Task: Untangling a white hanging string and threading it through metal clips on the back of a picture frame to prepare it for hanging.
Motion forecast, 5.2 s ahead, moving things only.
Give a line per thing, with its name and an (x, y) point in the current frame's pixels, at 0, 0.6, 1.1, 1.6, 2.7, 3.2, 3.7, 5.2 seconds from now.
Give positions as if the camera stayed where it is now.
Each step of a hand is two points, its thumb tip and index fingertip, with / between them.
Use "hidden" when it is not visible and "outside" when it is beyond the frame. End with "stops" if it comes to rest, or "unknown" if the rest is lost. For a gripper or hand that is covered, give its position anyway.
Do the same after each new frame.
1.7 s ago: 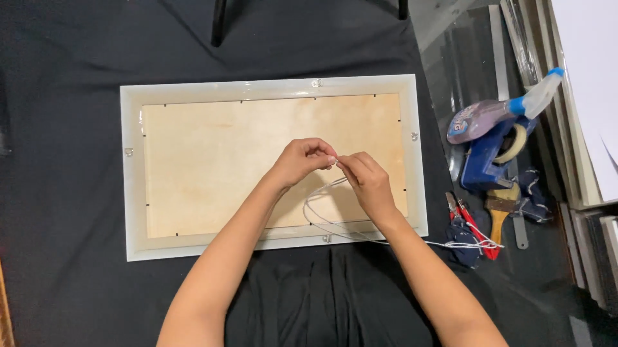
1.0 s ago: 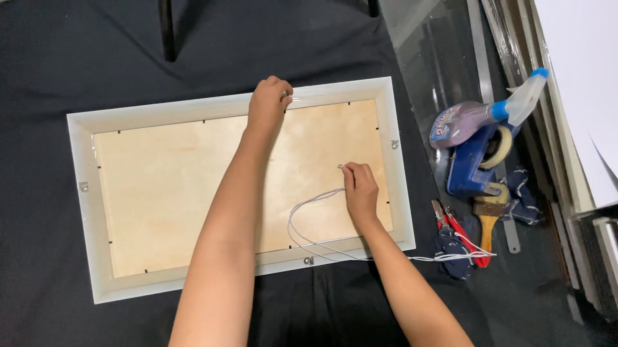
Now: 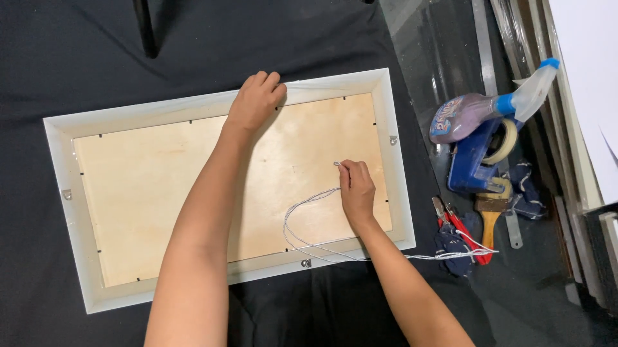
white hanging string: (303, 242) (304, 242) (304, 244) (328, 234) (335, 235) (353, 213) (297, 127) (305, 134)
left hand: (281, 89)/(277, 91) (273, 98)/(287, 92) (274, 88)/(293, 87) (277, 97)/(286, 94) (282, 97)/(279, 98) (279, 96)/(278, 95) (287, 136)/(286, 130) (305, 128)/(303, 124)
right hand: (341, 167)/(341, 165) (340, 168)/(339, 168) (339, 169)/(339, 168) (297, 98)/(297, 99) (288, 95)/(291, 95) (347, 146)/(346, 146) (301, 126)/(300, 124) (308, 138)/(299, 132)

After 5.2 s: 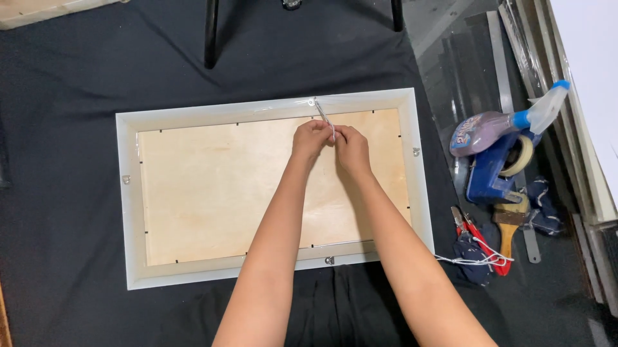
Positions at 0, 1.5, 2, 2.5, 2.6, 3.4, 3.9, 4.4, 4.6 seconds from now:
white hanging string: (332, 133) (383, 245) (384, 262) (354, 230) (354, 228) (408, 224) (351, 180) (359, 140) (383, 122)
left hand: (332, 129)/(330, 126) (340, 239)/(344, 219) (334, 236)/(342, 215) (326, 217)/(338, 193) (327, 215)/(338, 191) (403, 204)/(411, 199) (286, 111)/(295, 99) (355, 92)/(339, 82) (373, 168)/(372, 155)
right hand: (336, 135)/(327, 130) (414, 321)/(404, 319) (408, 328)/(396, 328) (379, 313)/(375, 318) (381, 314)/(379, 321) (456, 314)/(438, 318) (482, 315)/(471, 322) (435, 255)/(424, 258) (420, 209)/(408, 207)

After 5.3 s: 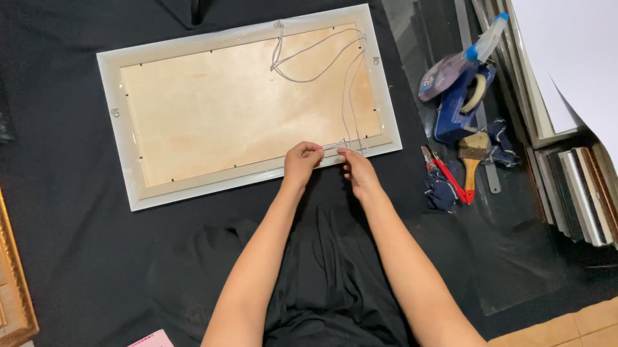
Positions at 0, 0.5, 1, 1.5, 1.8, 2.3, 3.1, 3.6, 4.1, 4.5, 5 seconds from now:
left hand: (322, 153)/(321, 149) (325, 161)/(323, 156) (313, 168)/(312, 164) (306, 183)/(300, 177) (303, 160)/(302, 143) (307, 164)/(309, 158) (310, 157)/(309, 157) (307, 161)/(305, 163) (311, 163)/(310, 163) (316, 162)/(311, 158) (316, 162)/(314, 158)
right hand: (346, 150)/(339, 149) (330, 154)/(328, 157) (332, 158)/(336, 161) (310, 184)/(310, 182) (329, 162)/(331, 162) (319, 159)/(319, 157) (319, 157)/(321, 157) (322, 159)/(323, 158) (323, 156)/(323, 156) (324, 160)/(325, 159) (324, 163)/(324, 162)

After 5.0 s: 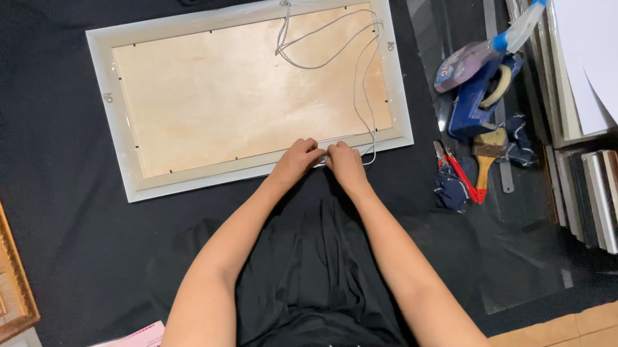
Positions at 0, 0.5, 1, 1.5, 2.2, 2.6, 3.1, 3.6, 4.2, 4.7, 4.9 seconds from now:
white hanging string: (369, 39) (367, 39) (368, 38) (369, 39) (371, 40) (372, 40) (379, 41) (355, 112) (350, 191) (337, 162) (324, 149)
left hand: (322, 159)/(321, 155) (317, 157)/(323, 157) (319, 153)/(323, 154) (320, 156)/(323, 155) (321, 159)/(316, 156) (325, 155)/(320, 157) (310, 155)/(307, 155) (309, 182)/(315, 170) (307, 169)/(304, 132) (324, 155)/(324, 151) (321, 152)/(320, 151)
right hand: (330, 159)/(331, 158) (332, 158)/(333, 158) (332, 157)/(333, 157) (328, 158)/(329, 155) (325, 159)/(324, 157) (326, 157)/(327, 157) (333, 153)/(331, 145) (336, 191)/(326, 187) (487, 293)/(467, 281) (612, 181)/(576, 172) (549, 143)/outside

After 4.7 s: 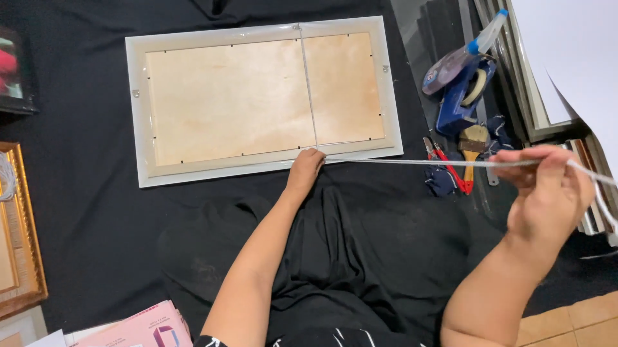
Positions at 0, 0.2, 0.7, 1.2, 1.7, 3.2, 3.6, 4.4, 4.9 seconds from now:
white hanging string: (333, 160) (322, 156) (308, 145) (316, 95) (348, 72) (364, 67) (369, 78) (363, 95) (362, 93)
left hand: (323, 162)/(323, 158) (320, 159)/(319, 158) (309, 156)/(314, 148) (321, 99)/(314, 97) (356, 85)/(358, 88) (365, 86)/(378, 83) (360, 80)/(377, 66) (322, 152)/(322, 149) (322, 148)/(319, 144)
right hand: (558, 153)/(533, 152) (520, 145)/(588, 146) (323, 160)/(325, 169) (319, 160)/(320, 166) (317, 162)/(318, 164) (329, 136)/(330, 144) (330, 140)/(333, 143) (321, 136)/(322, 137) (316, 131)/(318, 133)

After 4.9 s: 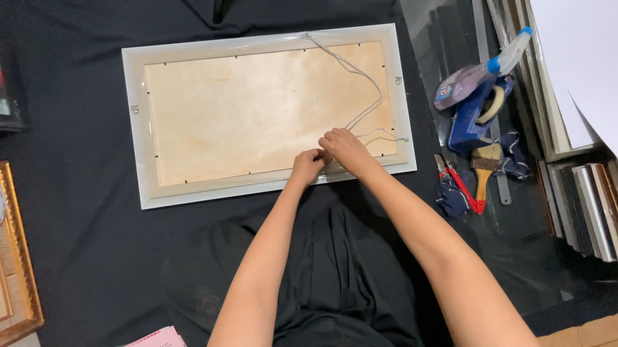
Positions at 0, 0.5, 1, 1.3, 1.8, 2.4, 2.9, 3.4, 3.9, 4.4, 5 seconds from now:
right hand: (326, 145)/(328, 147) (333, 159)/(333, 158) (326, 164)/(325, 162) (325, 165)/(325, 162) (320, 177)/(322, 168) (329, 171)/(329, 168) (360, 188)/(370, 198) (323, 172)/(327, 166) (319, 173)/(324, 174) (329, 162)/(330, 161) (326, 163)/(324, 160)

